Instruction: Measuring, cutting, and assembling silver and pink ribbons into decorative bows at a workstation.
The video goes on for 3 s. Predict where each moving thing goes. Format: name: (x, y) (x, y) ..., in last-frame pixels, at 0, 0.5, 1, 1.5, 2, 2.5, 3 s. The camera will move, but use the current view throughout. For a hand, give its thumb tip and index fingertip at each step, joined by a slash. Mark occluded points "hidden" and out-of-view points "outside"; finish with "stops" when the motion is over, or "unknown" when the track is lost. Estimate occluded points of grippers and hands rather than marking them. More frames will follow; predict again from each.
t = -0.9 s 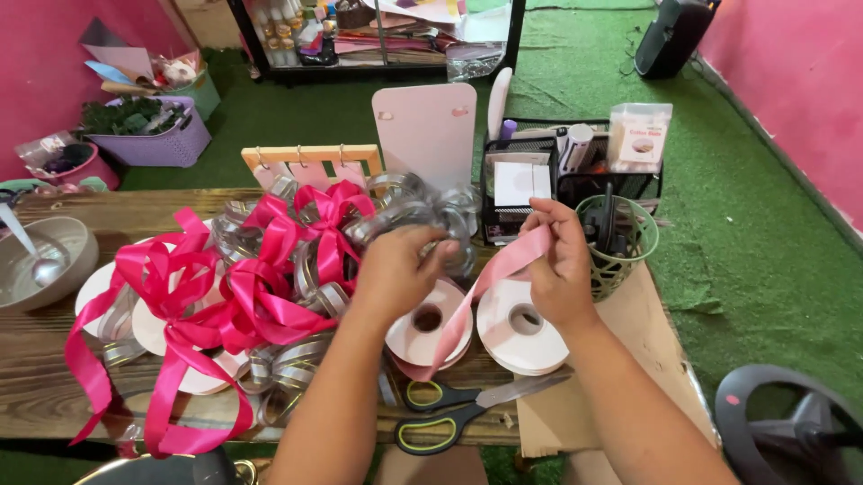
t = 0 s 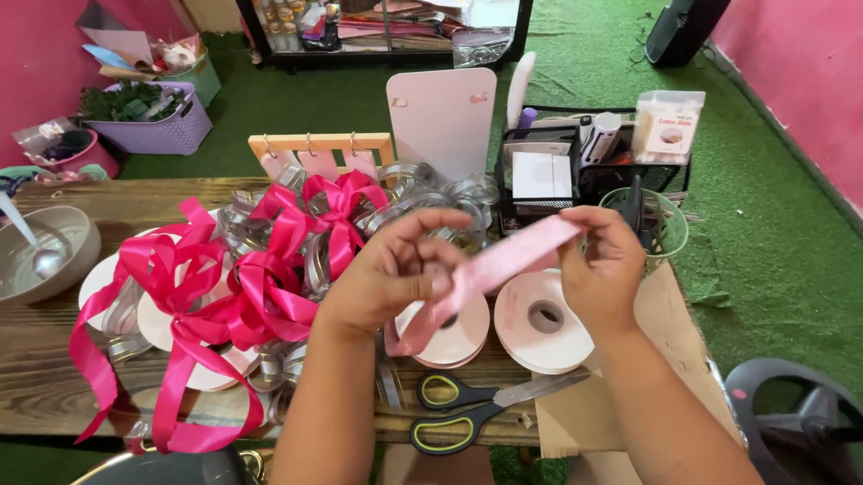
light pink ribbon strip: (492, 264) (464, 242) (459, 222) (526, 269) (498, 242) (562, 250) (496, 234)
left hand: (450, 289)/(466, 221) (404, 266)/(396, 199) (351, 272)/(337, 219) (536, 328)/(532, 246) (432, 271)/(456, 293) (498, 302)/(497, 283) (501, 247)/(475, 249)
right hand: (562, 227)/(563, 217) (514, 252)/(521, 244) (566, 223)/(569, 217) (553, 243)/(550, 243) (577, 224)/(577, 222) (590, 230)/(592, 221) (501, 269)/(498, 249)

